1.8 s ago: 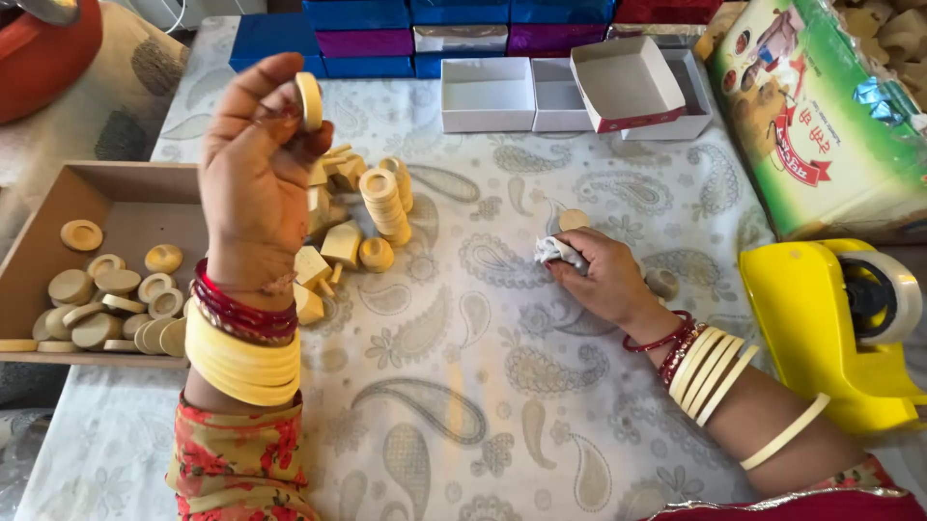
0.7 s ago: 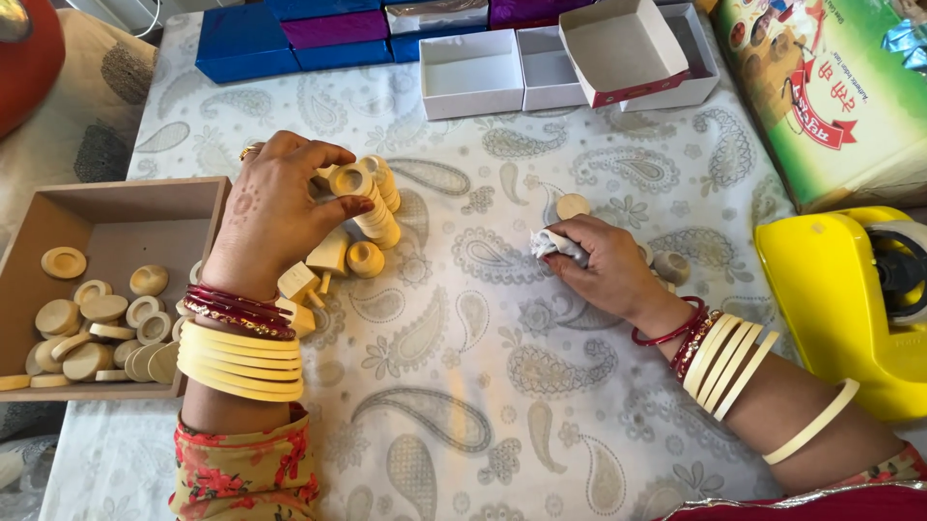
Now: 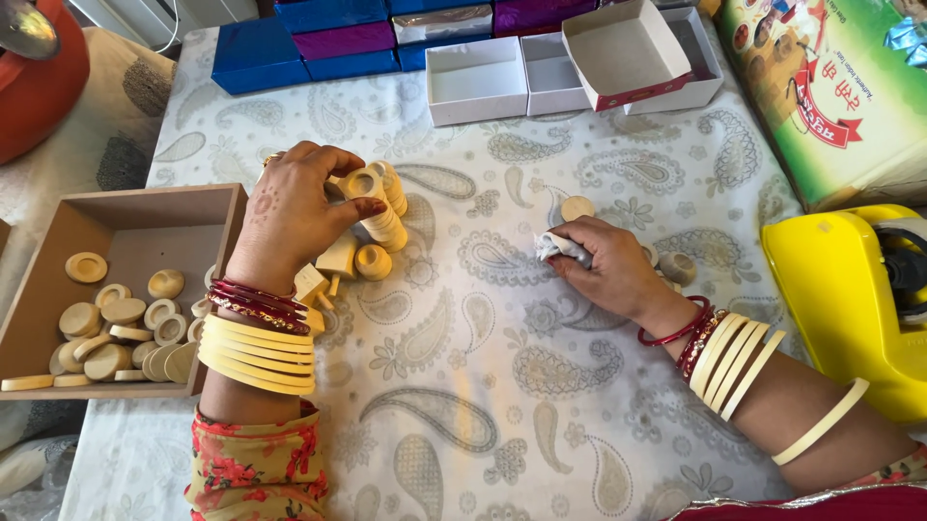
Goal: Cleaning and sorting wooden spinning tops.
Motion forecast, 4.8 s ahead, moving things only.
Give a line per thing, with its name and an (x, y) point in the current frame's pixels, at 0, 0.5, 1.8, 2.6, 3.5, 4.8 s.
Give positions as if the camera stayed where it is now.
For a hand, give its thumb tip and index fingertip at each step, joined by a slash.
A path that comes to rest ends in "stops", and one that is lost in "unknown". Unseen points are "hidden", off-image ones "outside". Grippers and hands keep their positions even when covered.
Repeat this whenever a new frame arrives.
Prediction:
white cleaning cloth: (558, 247) (563, 245) (588, 219) (544, 243) (561, 247) (557, 270)
small wooden ring: (577, 210) (577, 210) (547, 246) stops
left hand: (376, 206)/(355, 170) (391, 181)/(345, 115) (536, 249)/(537, 239) (543, 267)/(534, 256) (543, 273)/(530, 257) (528, 265)/(538, 229)
right hand: (554, 266)/(551, 242) (559, 261)/(555, 240) (580, 227)/(579, 199) (557, 255)/(543, 219) (569, 264)/(553, 229) (571, 270)/(551, 258)

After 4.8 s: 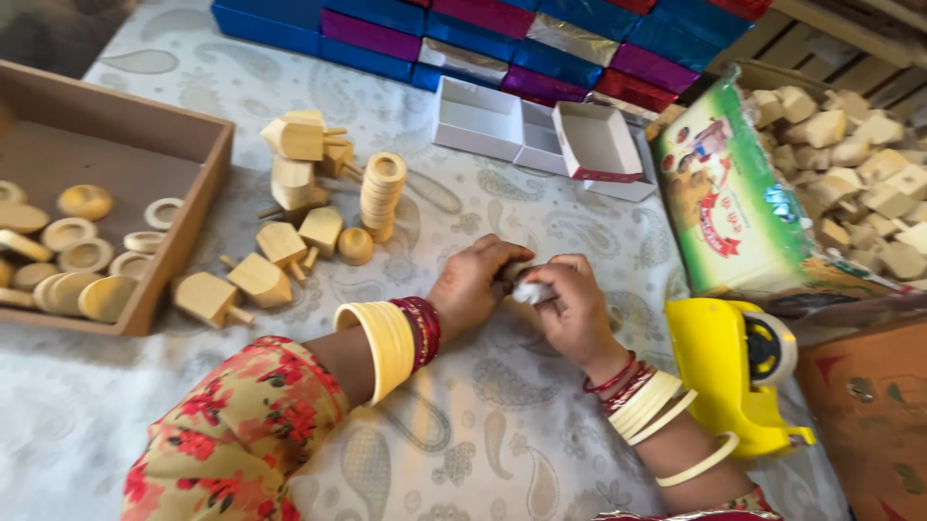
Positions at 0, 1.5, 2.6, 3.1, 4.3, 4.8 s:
white cleaning cloth: (530, 291) (516, 300) (523, 296) (582, 288) (490, 320) (512, 274)
small wooden ring: (516, 272) (340, 234) (337, 243) stops
small wooden ring: hidden (586, 325) (586, 325) (586, 325) (512, 338) (531, 284)
recessed wooden disc: hidden (567, 302) (567, 302) (567, 302) (486, 352) (490, 359)
left hand: (507, 282)/(527, 252) (357, 250)/(329, 224) (476, 332)/(474, 337) (485, 362)/(475, 352) (458, 297)/(471, 253) (498, 340)/(507, 309)
right hand: (540, 294)/(530, 280) (523, 313)/(512, 295) (530, 301)/(521, 290) (575, 298)/(593, 282) (501, 352)/(492, 330) (537, 282)/(527, 274)

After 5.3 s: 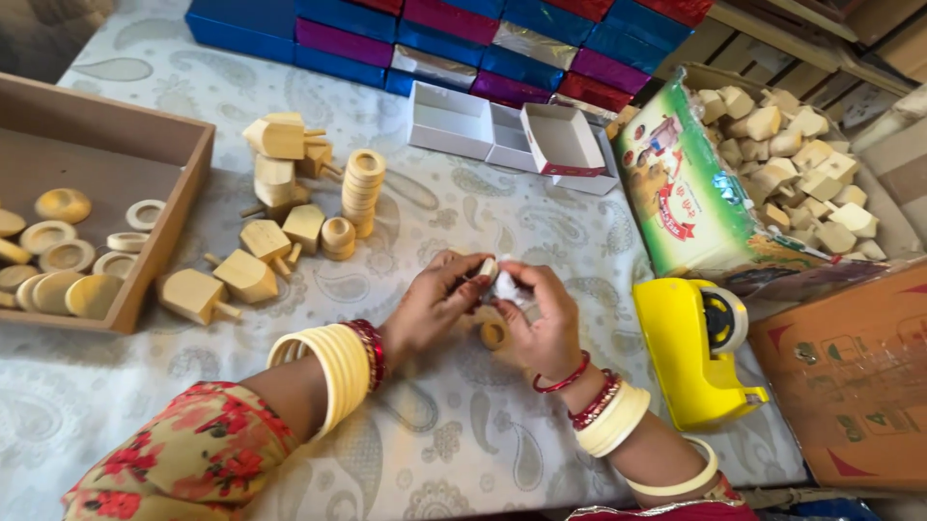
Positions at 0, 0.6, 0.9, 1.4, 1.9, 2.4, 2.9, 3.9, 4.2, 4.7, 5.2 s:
white cleaning cloth: (508, 287) (514, 285) (494, 288) (502, 294) (528, 310) (497, 285) (497, 280) (507, 307) (515, 289) (485, 308) (483, 303)
small wooden ring: (487, 271) (487, 283) (482, 273) (480, 277) (487, 294) (482, 291) (486, 294) (483, 305) (483, 294) (463, 290) (448, 262)
left hand: (480, 284)/(484, 255) (452, 308)/(496, 265) (470, 289)/(484, 260) (468, 292)/(491, 270) (473, 303)/(499, 289) (464, 312)/(462, 300) (476, 311)/(467, 302) (481, 323)/(492, 283) (475, 314)/(492, 277) (462, 308)/(472, 274) (450, 277)/(460, 253)
right hand: (498, 296)/(506, 266) (502, 288)/(498, 272) (496, 297)/(496, 283) (496, 288)/(502, 278) (534, 288)/(525, 281) (493, 298)/(489, 269) (492, 298)/(491, 265) (504, 309)/(503, 290) (507, 293)/(511, 271) (487, 307)/(474, 296) (477, 315)/(477, 282)

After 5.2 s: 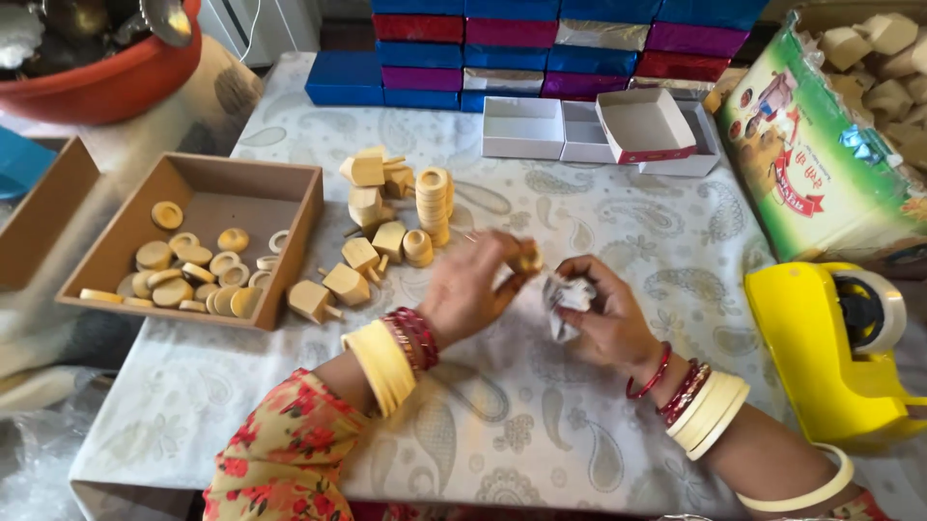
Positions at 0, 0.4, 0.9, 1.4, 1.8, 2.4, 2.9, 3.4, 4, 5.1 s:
white cleaning cloth: (566, 301) (565, 289) (565, 291) (561, 295) (562, 293) (566, 291) (567, 291) (604, 267) (577, 327) (564, 325)
small wooden ring: (527, 262) (410, 213) (429, 233) (561, 309) (537, 291) (420, 220) (421, 221) (420, 228) (418, 237) (418, 237)
recessed wooden disc: (577, 330) (577, 330) (577, 330) (577, 330) (577, 330) (577, 330) (577, 330) (577, 330) (557, 328) (555, 302)
left hand: (526, 277)/(531, 253) (415, 180)/(408, 166) (397, 191)/(397, 178) (548, 324)/(553, 280) (537, 308)/(536, 283) (429, 236)/(409, 206) (426, 229)/(409, 208) (513, 263)/(492, 251) (561, 352)/(552, 322) (536, 312)/(545, 284)
right hand: (561, 313)/(558, 280) (576, 300)/(565, 279) (577, 303)/(562, 282) (575, 305)/(561, 283) (566, 304)/(560, 282) (570, 304)/(562, 282) (571, 304)/(562, 283) (603, 277)/(598, 256) (600, 329)/(572, 300) (568, 325)/(553, 303)

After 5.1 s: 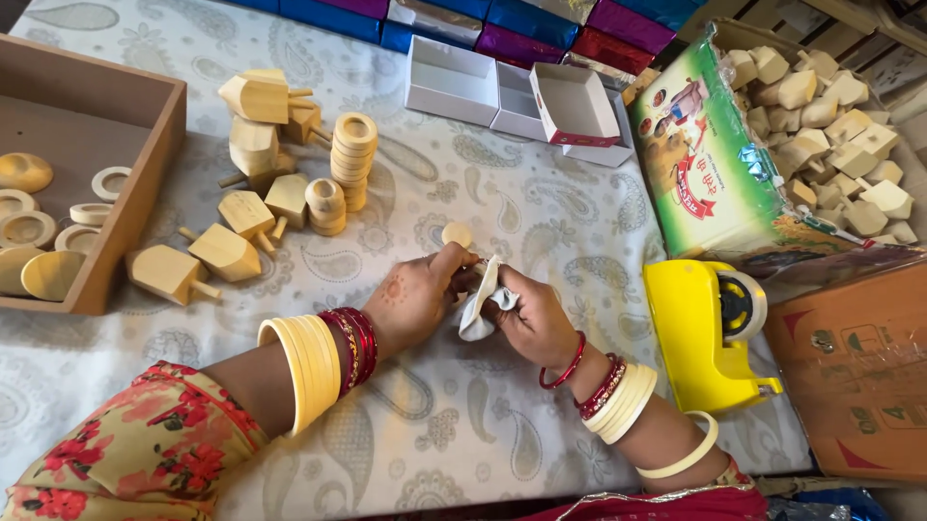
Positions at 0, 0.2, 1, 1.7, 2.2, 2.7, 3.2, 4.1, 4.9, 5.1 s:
white cleaning cloth: (485, 300) (487, 298) (485, 279) (503, 277) (503, 278) (508, 289) (491, 304) (464, 309) stops
recessed wooden disc: (475, 275) hidden hidden (491, 273) (487, 266) (493, 271) (485, 270) (357, 65) (369, 100) (366, 101)
left hand: (456, 286)/(466, 256) (461, 287)/(470, 263) (472, 306)/(465, 279) (478, 300)/(474, 277) (475, 283)/(470, 262) (466, 284)/(473, 264) (476, 276)/(471, 257) (379, 87)/(337, 28) (386, 124)/(361, 82) (379, 125)/(360, 82)
right hand: (489, 299)/(475, 277) (508, 300)/(492, 283) (505, 293)/(486, 256) (498, 282)/(480, 255) (505, 280)/(487, 264) (509, 293)/(493, 266) (496, 302)/(484, 283) (472, 313)/(460, 285) stops

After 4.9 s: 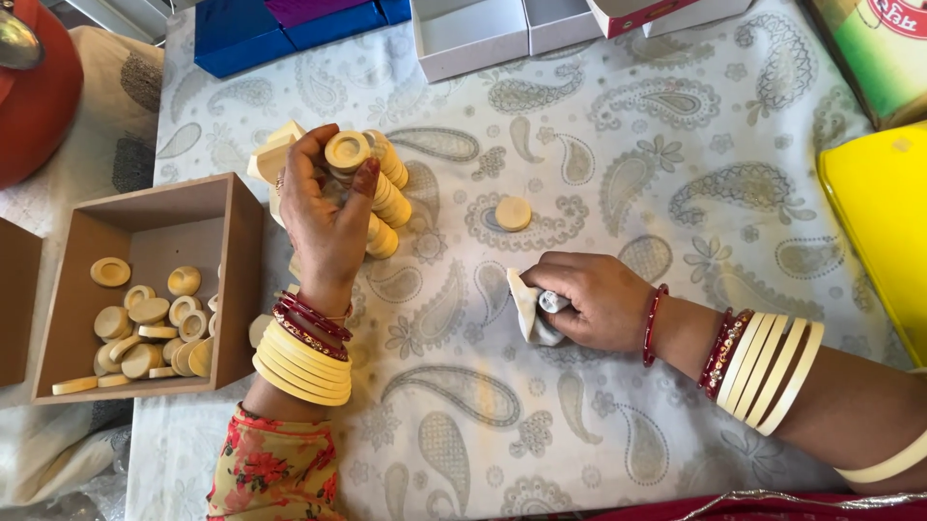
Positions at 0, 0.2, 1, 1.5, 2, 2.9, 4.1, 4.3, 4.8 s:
white cleaning cloth: (533, 308) (533, 308) (534, 307) (533, 306) (569, 283) (514, 267) (546, 271) (588, 300) (539, 266)
recessed wooden disc: (346, 149) (345, 150) (341, 158) (344, 174) stops
flat wooden disc: (513, 213) (513, 213) (513, 213) (513, 213) (516, 216) hidden (566, 260) (582, 258) (549, 248)
left hand: (374, 161)/(336, 132) (371, 163)/(335, 133) (367, 173)/(330, 141) (386, 188)/(295, 134) (519, 275)/(515, 231) (529, 317)/(505, 207) (539, 282)/(541, 267) (514, 294)/(528, 287) (523, 277)/(523, 255)
right hand: (548, 309)/(525, 286) (549, 309)/(527, 285) (545, 306)/(522, 285) (548, 309)/(522, 286) (575, 283)/(555, 276) (556, 292)/(512, 276) (573, 276)/(523, 237) (565, 273)/(551, 255) (554, 285)/(515, 252)

